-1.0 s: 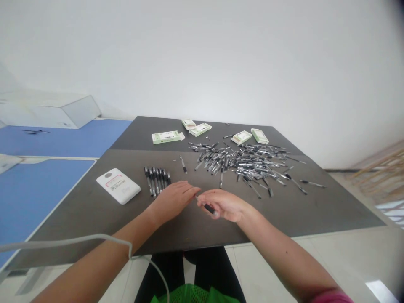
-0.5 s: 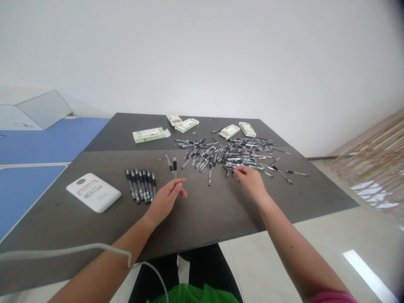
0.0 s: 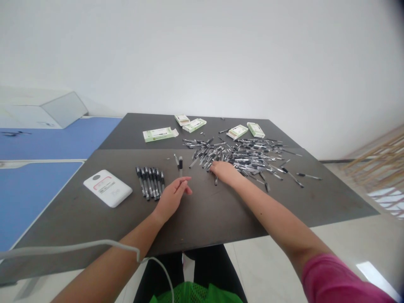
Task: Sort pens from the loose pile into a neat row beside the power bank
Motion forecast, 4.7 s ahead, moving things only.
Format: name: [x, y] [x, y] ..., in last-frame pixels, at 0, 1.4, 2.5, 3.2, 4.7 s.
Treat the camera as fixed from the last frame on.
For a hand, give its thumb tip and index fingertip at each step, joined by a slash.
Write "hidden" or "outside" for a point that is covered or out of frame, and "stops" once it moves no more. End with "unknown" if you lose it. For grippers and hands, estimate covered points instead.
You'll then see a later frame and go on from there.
clear pen with black grip: [181, 169] [177, 168] [199, 182] [200, 183] [198, 174]
thin pen ink refill: [213, 171] [193, 188] [218, 165] [219, 165] hidden
left hand: [187, 183]/[191, 179] [188, 182]/[197, 183] [200, 196]/[203, 201] [200, 198]/[203, 201] [204, 189]/[204, 196]
right hand: [215, 171]/[213, 172] [197, 172]/[194, 176] [234, 153]/[226, 160] [235, 152]/[228, 160] [197, 179]/[190, 176]

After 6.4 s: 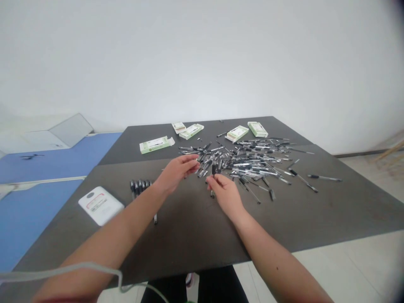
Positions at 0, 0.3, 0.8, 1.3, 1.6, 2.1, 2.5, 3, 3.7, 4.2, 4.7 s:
clear pen with black grip: [213, 177] [190, 197] [186, 199] [190, 197] [187, 198] [187, 201] [185, 197] [189, 196] [206, 196] [256, 169] [217, 177]
left hand: [197, 162]/[198, 160] [174, 178]/[174, 177] [179, 186]/[179, 185] [170, 183]/[172, 182] [178, 186]/[179, 186] [180, 188]/[183, 186] [182, 188]/[185, 187] [184, 188]/[188, 188] [194, 175]/[202, 174] [238, 181]/[233, 182] [197, 178]/[199, 178]
right hand: [209, 178]/[210, 189] [188, 201]/[194, 211] [188, 202]/[191, 209] [189, 200]/[192, 208] [189, 201]/[192, 208] [190, 195]/[185, 202] [187, 198]/[185, 198] [188, 197]/[187, 201] [204, 185]/[197, 192] [260, 154]/[251, 156] [215, 174]/[209, 178]

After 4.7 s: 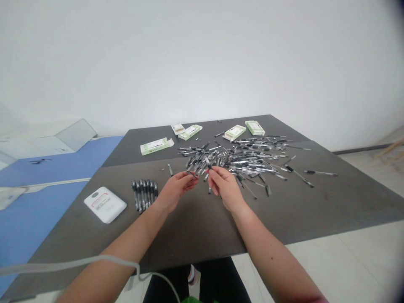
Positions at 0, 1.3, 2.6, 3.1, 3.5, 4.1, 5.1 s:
clear pen with black grip: [210, 173] [184, 195] [161, 203] stops
clear pen with black grip: [170, 170] [170, 170] [172, 173] [172, 168] [202, 192] [202, 198] [201, 207]
left hand: [195, 176]/[196, 176] [171, 190]/[175, 187] [172, 177]/[175, 180] [172, 171]/[174, 171] [205, 190]/[205, 187] [203, 196]/[203, 193] [204, 207]/[206, 204]
right hand: [210, 172]/[205, 175] [187, 199]/[184, 201] [244, 172]/[243, 174] [264, 179]/[263, 180] [260, 183]/[258, 184] unknown

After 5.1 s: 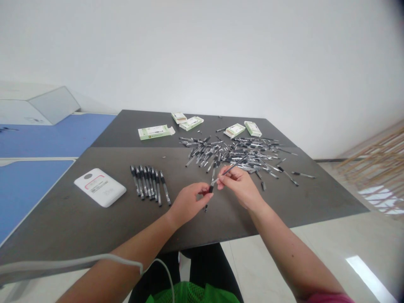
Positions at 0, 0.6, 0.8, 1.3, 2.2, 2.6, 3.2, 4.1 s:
clear pen with black grip: [209, 195] [207, 193] [210, 185] [253, 189] [262, 192] [262, 192] [262, 192] [203, 174]
thin pen ink refill: [225, 173] [212, 175] hidden hidden hidden hidden hidden hidden
left hand: [211, 196]/[211, 193] [208, 192]/[209, 189] [210, 187]/[211, 185] [223, 166]/[223, 162] [226, 160]/[226, 159] [212, 146]/[210, 145] [205, 164]/[202, 167] [182, 171]/[181, 168]
right hand: [218, 177]/[219, 176] [212, 189]/[209, 182] [210, 198]/[207, 180] [245, 190]/[242, 183] [255, 194]/[251, 190] [255, 194]/[251, 190] [255, 195]/[251, 190] [203, 175]/[194, 177]

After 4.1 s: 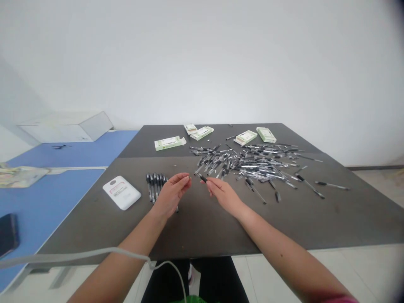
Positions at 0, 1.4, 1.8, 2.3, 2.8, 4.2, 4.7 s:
clear pen with black grip: [207, 182] [202, 192] [201, 193] [206, 201] [206, 199] [218, 181] [215, 184]
left hand: [189, 179]/[188, 176] [196, 188]/[197, 186] [195, 187]/[198, 187] [195, 186]/[198, 188] [196, 188]/[200, 188] [196, 182]/[193, 179] [202, 185]/[203, 183]
right hand: [209, 183]/[201, 185] [203, 196]/[201, 192] [199, 198]/[198, 198] [201, 195]/[196, 202] [200, 197]/[199, 204] [218, 183]/[215, 183] [214, 188]/[211, 189]

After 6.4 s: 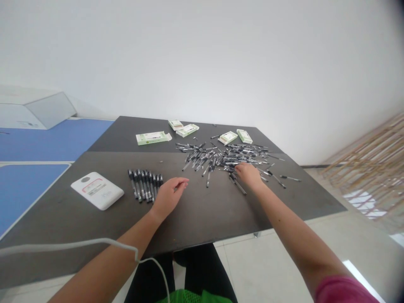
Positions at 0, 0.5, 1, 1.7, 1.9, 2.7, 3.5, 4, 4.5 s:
thin pen ink refill: [178, 186] [178, 186] [178, 186] [178, 186] [178, 186] [188, 183] [183, 173] [183, 171] [180, 182]
left hand: [186, 184]/[189, 182] [185, 184]/[187, 182] [185, 184]/[187, 182] [185, 185]/[188, 183] [185, 185]/[188, 183] [191, 187]/[194, 188] [183, 183]/[185, 183] [181, 181]/[183, 181] [179, 176]/[182, 179]
right hand: [237, 170]/[236, 170] [226, 174]/[224, 172] [228, 171]/[227, 170] [224, 173]/[224, 174] [224, 170]/[224, 171] [196, 176]/[195, 179] [192, 180]/[191, 180] [191, 176]/[191, 176] [212, 179]/[210, 180]

